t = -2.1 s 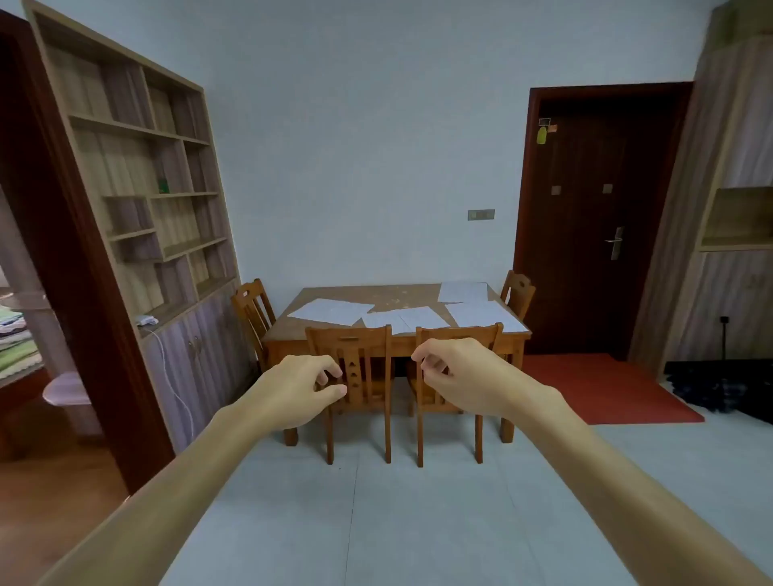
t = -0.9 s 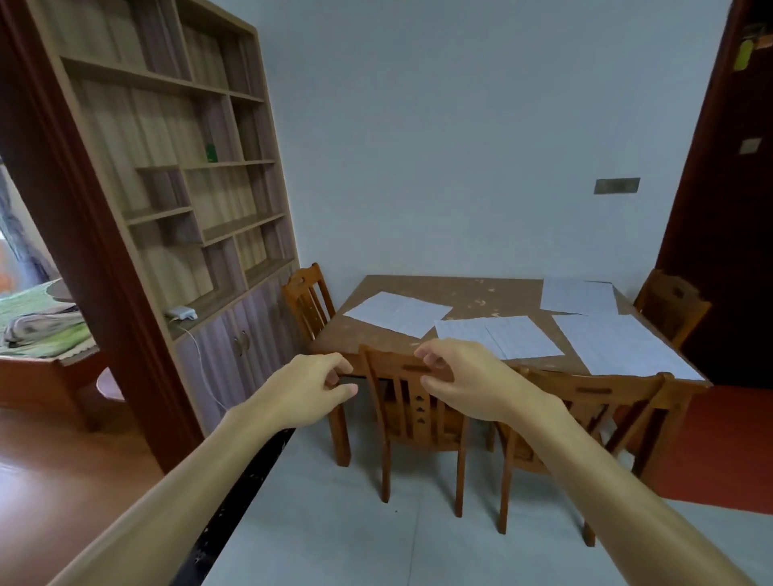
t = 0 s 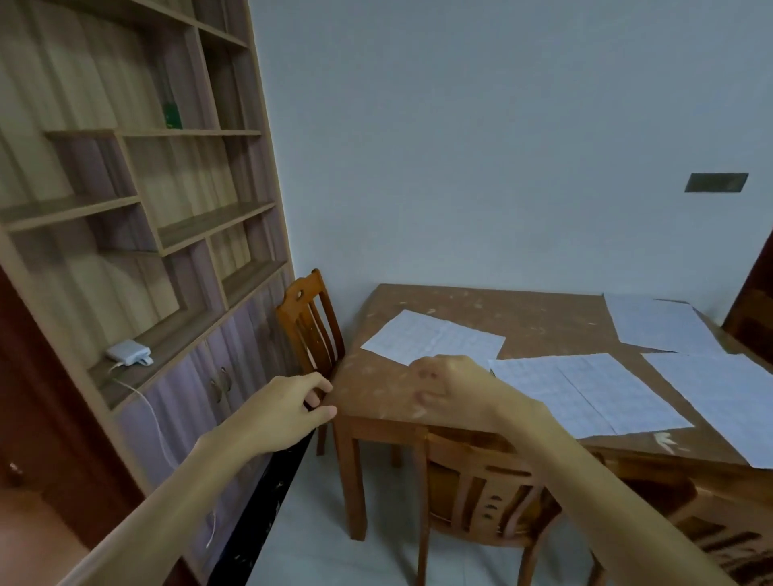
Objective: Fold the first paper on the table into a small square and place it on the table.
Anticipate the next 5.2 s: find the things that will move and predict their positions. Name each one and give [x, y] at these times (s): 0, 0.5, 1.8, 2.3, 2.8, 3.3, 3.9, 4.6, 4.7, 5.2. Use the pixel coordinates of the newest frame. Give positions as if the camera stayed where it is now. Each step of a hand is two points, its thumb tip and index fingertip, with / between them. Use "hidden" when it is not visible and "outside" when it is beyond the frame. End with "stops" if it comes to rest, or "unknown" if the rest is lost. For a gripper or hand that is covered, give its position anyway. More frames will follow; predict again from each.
white grid-patterned paper: [432, 338] [432, 338] [432, 338] [432, 338] [430, 340] [433, 322] [456, 258] [409, 237] [407, 237] [415, 239]
left hand: [337, 407]/[335, 386] [368, 316]/[364, 313] [391, 334]/[397, 335] [431, 364]/[445, 360] [433, 361]/[443, 358] [444, 286]/[461, 264] [415, 211]/[407, 213] [388, 171]/[380, 181] [389, 170]/[381, 182] [403, 163]/[409, 173]
right hand: [417, 386]/[416, 369] [410, 314]/[406, 305] [440, 352]/[447, 353] [470, 383]/[486, 389] [459, 370]/[461, 364] [467, 305]/[461, 298] [468, 205]/[468, 198] [409, 171]/[409, 179] [404, 171]/[405, 179] [399, 175]/[401, 178]

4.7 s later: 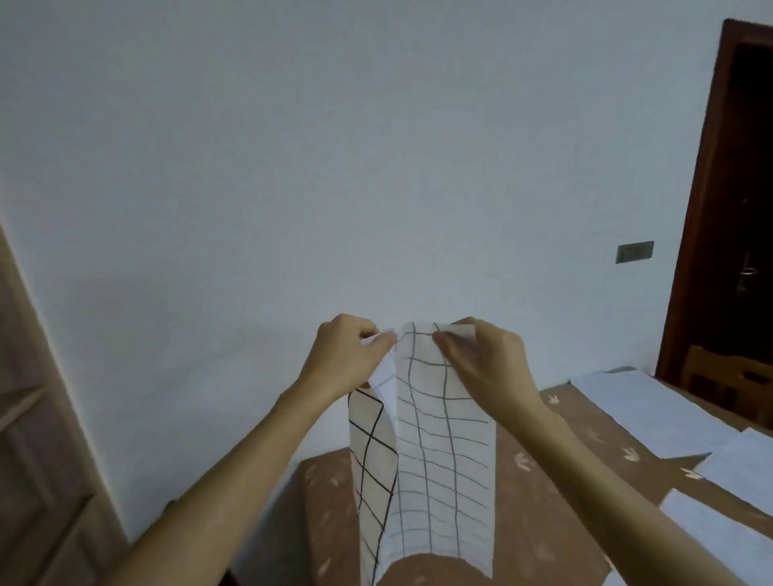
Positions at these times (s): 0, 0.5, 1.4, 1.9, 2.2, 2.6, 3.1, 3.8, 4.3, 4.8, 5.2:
white grid-patterned paper: [425, 447] [449, 451] [528, 425] [490, 414] [465, 429] [485, 422] [480, 420] [457, 404] [471, 404] [476, 409] [463, 403]
left hand: [392, 331]/[374, 360] [432, 314]/[450, 335] [496, 330]/[496, 335] [515, 323]/[512, 309] [519, 325]/[516, 313] [497, 333]/[484, 322] [465, 338]/[464, 339] [448, 308]/[445, 303] [448, 309]/[442, 297] [451, 299]/[452, 299] [441, 276]/[409, 308]
right hand: [440, 334]/[447, 351] [441, 349]/[442, 353] [565, 309]/[549, 327] [578, 295]/[587, 265] [507, 302]/[505, 301] [504, 289]/[501, 295] [505, 283]/[500, 291] [534, 282]/[522, 295] [526, 290]/[522, 281] [549, 277]/[535, 285] [516, 319]/[507, 308]

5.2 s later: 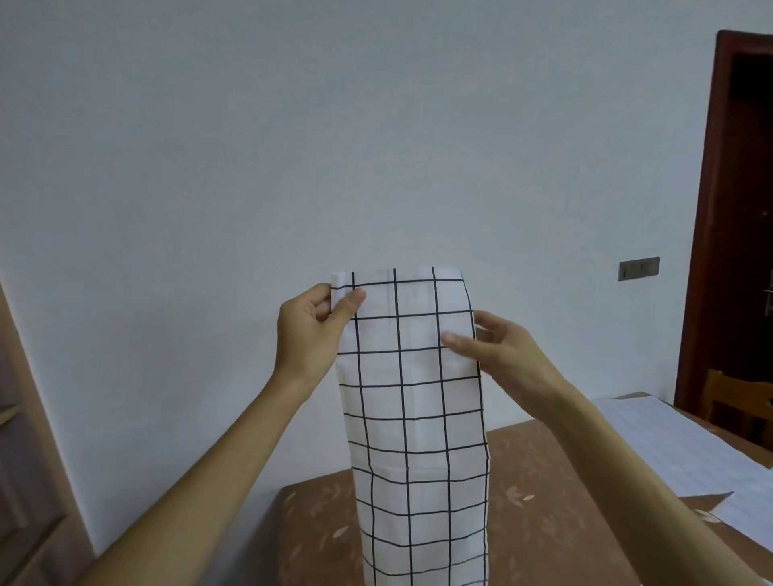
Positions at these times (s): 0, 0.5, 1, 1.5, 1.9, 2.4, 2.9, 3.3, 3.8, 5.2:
white grid-patterned paper: [414, 429] [411, 414] [402, 424] [412, 439] [394, 445] [395, 428] [406, 412] [422, 419] [416, 443] [400, 398]
left hand: [362, 289]/[325, 324] [354, 334]/[349, 338] [348, 322]/[345, 330] [329, 333]/[348, 325] [319, 332]/[345, 339] [344, 320]/[338, 289] [361, 355]/[366, 345] [366, 360]/[366, 338] [340, 352]/[353, 349] [354, 339]/[355, 334]
right hand: [443, 336]/[443, 324] [442, 334]/[440, 335] [460, 339]/[446, 339] [479, 332]/[452, 334] [475, 339]/[446, 346] [433, 368]/[428, 355] [445, 345]/[439, 334] [452, 352]/[449, 355] [472, 351]/[447, 350] [439, 379]/[428, 368]

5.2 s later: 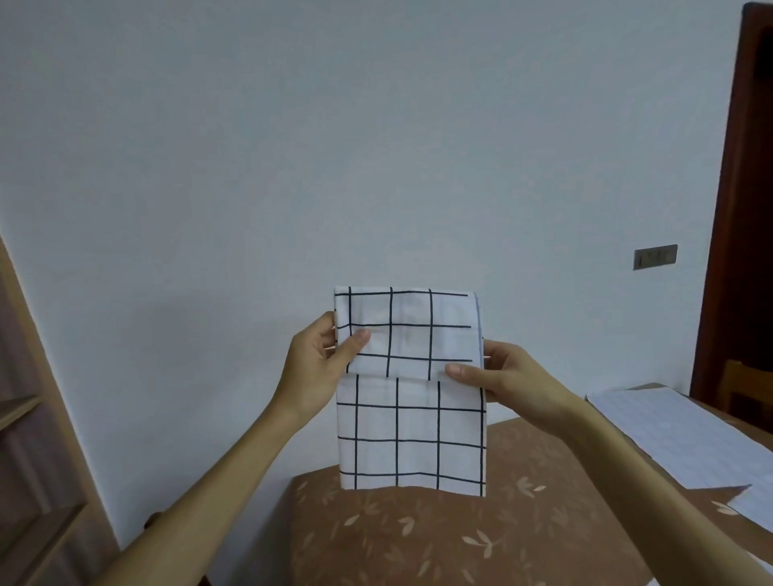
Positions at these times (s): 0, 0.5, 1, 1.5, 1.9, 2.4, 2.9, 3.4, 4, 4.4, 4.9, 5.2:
white grid-patterned paper: [411, 389] [418, 382] [415, 392] [418, 402] [412, 430] [415, 369] [421, 366] [411, 392] [392, 411] [378, 478] [329, 514] [328, 564]
left hand: [364, 330]/[365, 325] [368, 364]/[363, 360] [344, 356]/[358, 347] [353, 394]/[386, 365] [401, 410]/[407, 380] [399, 369]/[394, 353] [376, 369]/[383, 353] [380, 377]/[370, 372] [378, 422]/[375, 401] [355, 476]/[362, 479] [319, 531]/[321, 525] [314, 578]/outside
right hand: [450, 370]/[439, 359] [454, 351]/[446, 341] [471, 340]/[446, 333] [454, 353]/[451, 325] [436, 358]/[437, 323] [435, 375]/[422, 368] [452, 368]/[434, 357] [455, 355]/[447, 378] [413, 409]/[412, 403] [400, 457]/[400, 467] [335, 523]/[333, 530] [338, 576]/[339, 576]

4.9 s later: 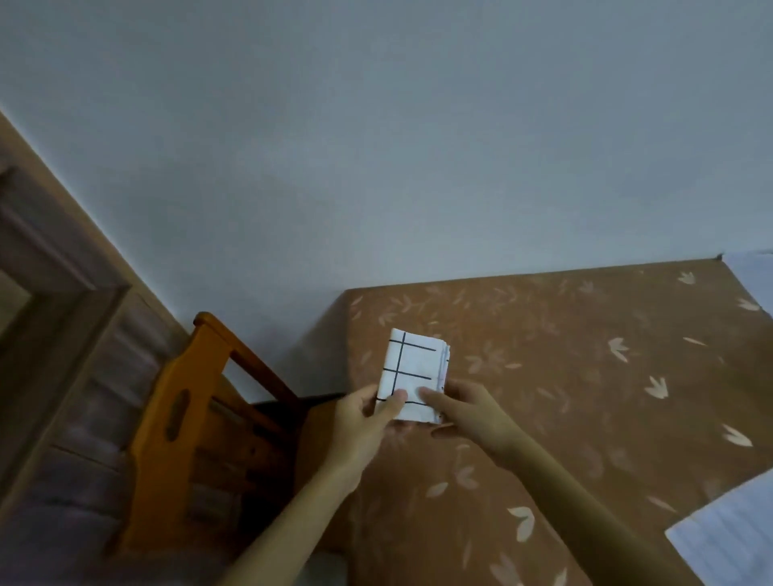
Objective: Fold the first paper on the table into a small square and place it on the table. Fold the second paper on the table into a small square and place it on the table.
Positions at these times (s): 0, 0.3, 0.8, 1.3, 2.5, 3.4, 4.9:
white grid-patterned paper: [413, 375] [397, 402] [397, 405] stops
white grid-patterned paper: [731, 535] [731, 535] [731, 535] [731, 535] [731, 535] [731, 535] outside
left hand: [402, 394]/[402, 383] [382, 413]/[383, 420] [399, 431]/[390, 409] [399, 425]/[385, 387] outside outside outside
right hand: [423, 389]/[416, 391] [407, 415]/[407, 413] [409, 416]/[420, 394] [412, 415]/[420, 398] outside outside outside

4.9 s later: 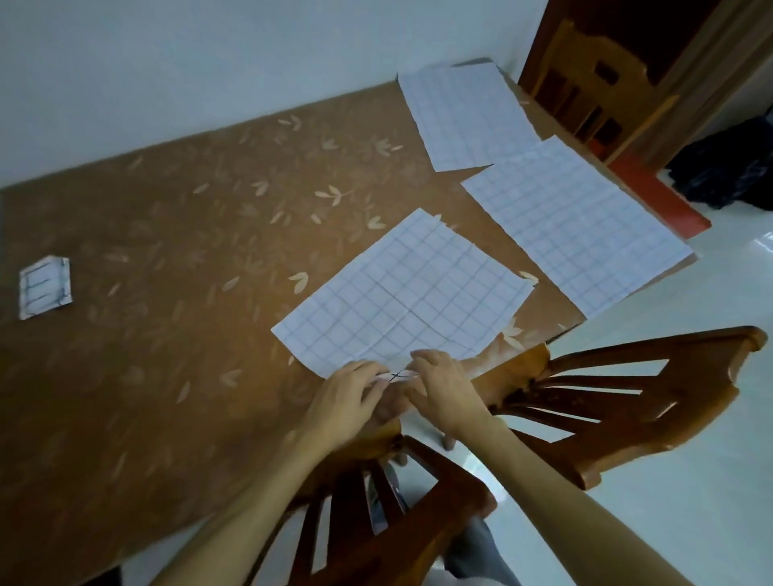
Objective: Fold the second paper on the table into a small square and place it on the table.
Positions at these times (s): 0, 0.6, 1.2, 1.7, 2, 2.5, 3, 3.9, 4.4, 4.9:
white grid-patterned paper: [405, 302] [405, 280] [365, 215] [304, 193] [279, 227] [196, 259] [193, 207] [171, 227] [177, 232] [170, 260]
left hand: [386, 376]/[390, 372] [267, 308]/[273, 287] [80, 80]/[34, 202] unknown
right hand: [411, 384]/[404, 363] [459, 205]/[454, 206] outside/[635, 59] unknown

